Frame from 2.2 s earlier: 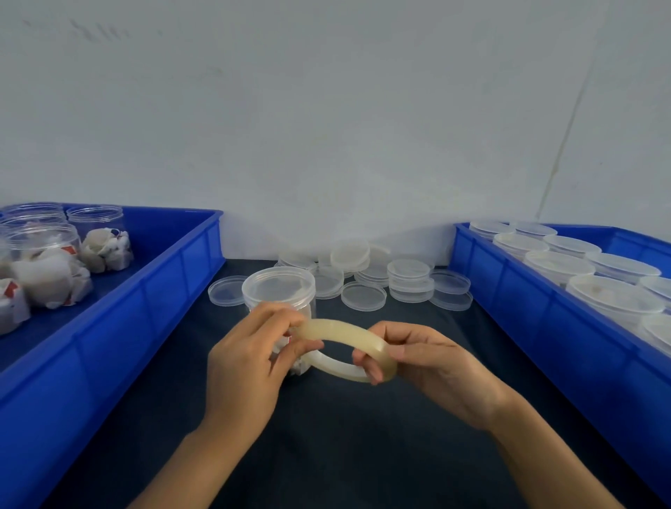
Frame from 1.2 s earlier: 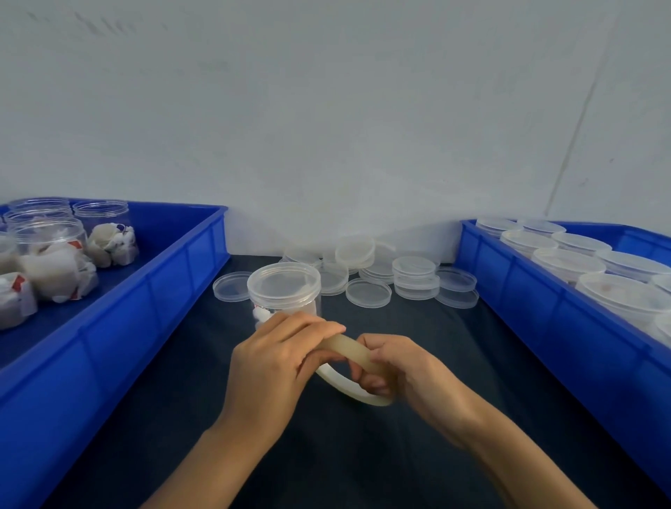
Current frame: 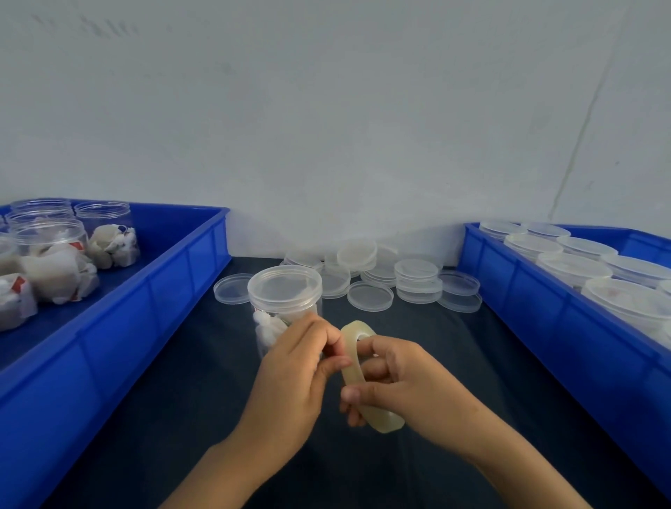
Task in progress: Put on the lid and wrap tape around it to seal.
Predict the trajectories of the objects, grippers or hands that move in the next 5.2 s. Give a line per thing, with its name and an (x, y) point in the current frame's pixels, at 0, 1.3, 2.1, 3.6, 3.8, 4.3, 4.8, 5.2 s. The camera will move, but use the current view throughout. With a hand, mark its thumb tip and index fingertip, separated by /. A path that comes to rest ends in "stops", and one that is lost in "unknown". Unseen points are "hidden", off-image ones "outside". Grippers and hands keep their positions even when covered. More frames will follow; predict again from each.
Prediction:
clear lidded jar of tea bags: (286, 316) (322, 363) (332, 365) (307, 365) (315, 372) (316, 379) (316, 369) (300, 367)
roll of clear tape: (370, 377) (403, 363) (404, 380) (393, 341) (397, 343) (391, 344) (384, 345) (378, 346)
left hand: (340, 350)/(340, 360) (349, 360)/(316, 270) (366, 377)/(327, 275) (346, 322)/(305, 299) (347, 331)/(322, 304) (335, 345)/(312, 303) (370, 337)/(312, 297) (343, 336)/(316, 301)
right hand: (337, 391)/(339, 362) (377, 326)/(376, 348) (365, 325)/(386, 362) (380, 334)/(386, 355) (383, 331)/(371, 303) (369, 326)/(353, 288) (365, 332)/(348, 286) (373, 341)/(349, 333)

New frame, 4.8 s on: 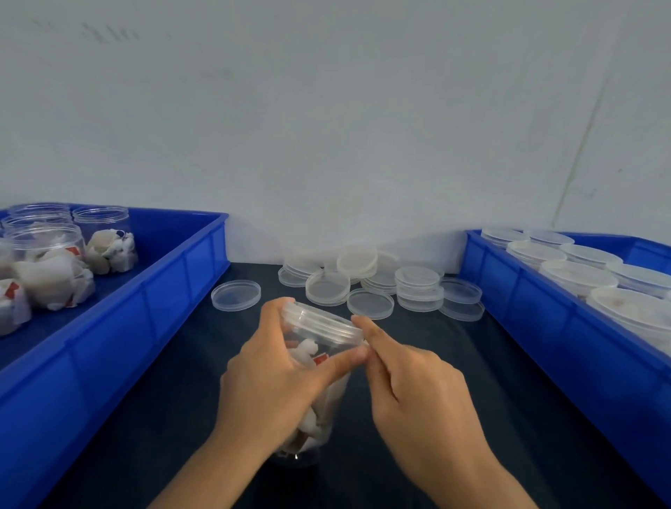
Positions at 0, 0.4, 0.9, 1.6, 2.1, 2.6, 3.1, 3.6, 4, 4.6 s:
clear lidded jar of tea bags: (312, 382) (296, 380) (301, 387) (309, 367) (302, 371) (314, 382) (312, 368) (307, 383) (307, 386) (304, 379)
roll of clear tape: (384, 357) (378, 358) (382, 359) (380, 394) (389, 358) (381, 375) (366, 380) (387, 345) (385, 356) (377, 345)
left hand: (369, 349)/(310, 306) (341, 347)/(314, 310) (328, 366)/(308, 310) (365, 351)/(315, 307) (342, 350)/(311, 308) (331, 322)/(326, 323) (363, 349)/(319, 307) (330, 328)/(325, 325) (322, 344)/(311, 309) (353, 357)/(303, 295)
right hand: (364, 344)/(347, 295) (373, 353)/(348, 344) (360, 349)/(340, 302) (358, 349)/(350, 328) (374, 342)/(361, 304) (365, 344)/(348, 306) (353, 352)/(344, 314) (369, 339)/(356, 294) (362, 346)/(347, 303) (357, 346)/(349, 313)

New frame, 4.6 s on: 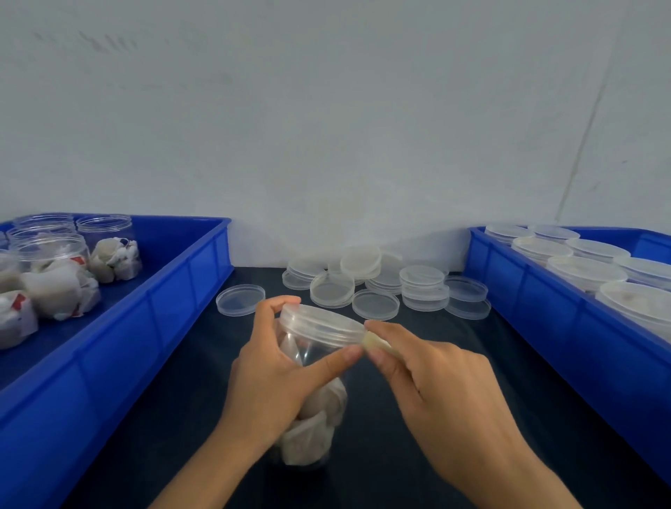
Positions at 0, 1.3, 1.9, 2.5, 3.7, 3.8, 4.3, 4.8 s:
clear lidded jar of tea bags: (312, 384) (328, 388) (311, 385) (315, 392) (323, 375) (322, 376) (313, 369) (314, 367)
roll of clear tape: (385, 347) hidden (389, 367) (394, 360) (408, 405) (409, 408) (388, 361) (387, 362)
left hand: (362, 361)/(309, 299) (333, 357)/(335, 311) (340, 367)/(314, 304) (339, 391)/(316, 309) (389, 396)/(327, 307) (385, 393)/(327, 308) (367, 383)/(320, 296) (374, 384)/(316, 296)
right hand: (365, 349)/(355, 316) (382, 335)/(364, 314) (361, 353)/(363, 337) (369, 348)/(354, 311) (370, 373)/(380, 413) (364, 377)/(379, 407) (361, 365)/(389, 402) (360, 359)/(388, 400)

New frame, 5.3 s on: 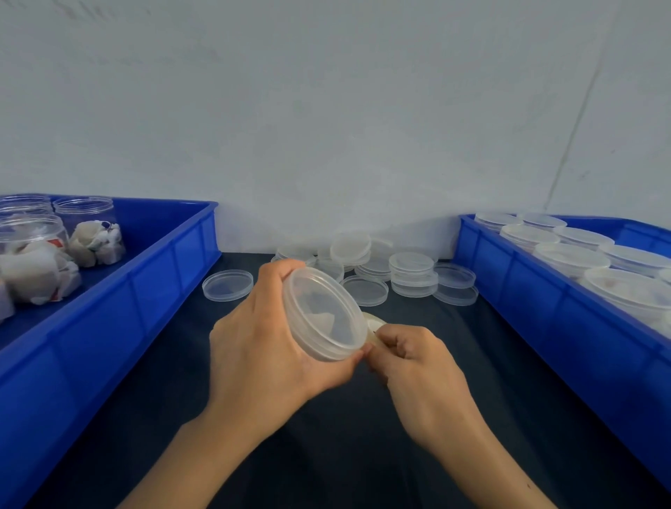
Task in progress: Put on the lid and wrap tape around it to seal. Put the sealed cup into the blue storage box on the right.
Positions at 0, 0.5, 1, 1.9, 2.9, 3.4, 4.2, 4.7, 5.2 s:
clear lidded jar of tea bags: (315, 331) (320, 332) (381, 389) (340, 329) (349, 354) (425, 256) (516, 167) (536, 174) (528, 185)
roll of clear tape: (377, 327) (378, 327) (427, 310) hidden hidden (378, 359) stops
left hand: (377, 359)/(310, 267) (383, 364)/(318, 269) (443, 454)/(383, 310) (399, 373)/(329, 266) (384, 366)/(331, 285) (450, 314)/(395, 214) (522, 210)/(487, 178) (538, 203)/(514, 183) (535, 209)/(507, 195)
right hand: (361, 336)/(385, 364) (363, 333)/(387, 363) (423, 301)/(429, 333) (379, 325)/(377, 344) (368, 312)/(358, 268) (454, 210)/(429, 181) (490, 163)/(536, 147) (513, 167)/(558, 152) (507, 182)/(548, 170)

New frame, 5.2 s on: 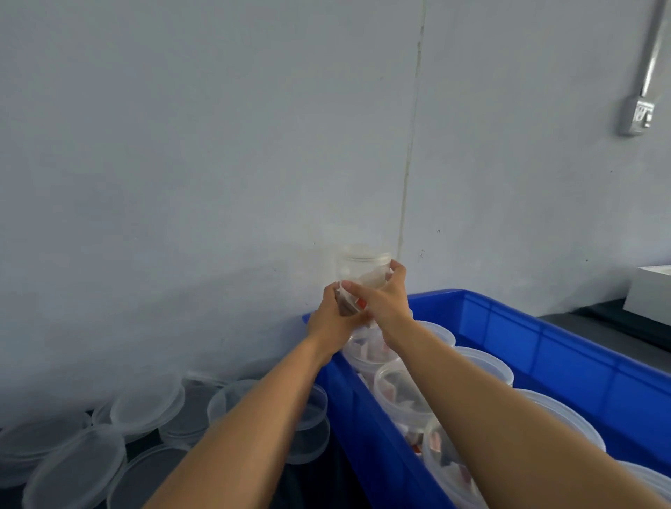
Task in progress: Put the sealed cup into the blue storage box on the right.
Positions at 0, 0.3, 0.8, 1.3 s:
clear lidded jar of tea bags: (365, 281) (364, 282) (363, 301) (363, 301)
left hand: (377, 308)/(351, 289) (369, 331)/(341, 306) (237, 355)/(235, 330) unknown
right hand: (343, 281)/(383, 260) (350, 293)/(385, 293) (303, 364)/(313, 330) unknown

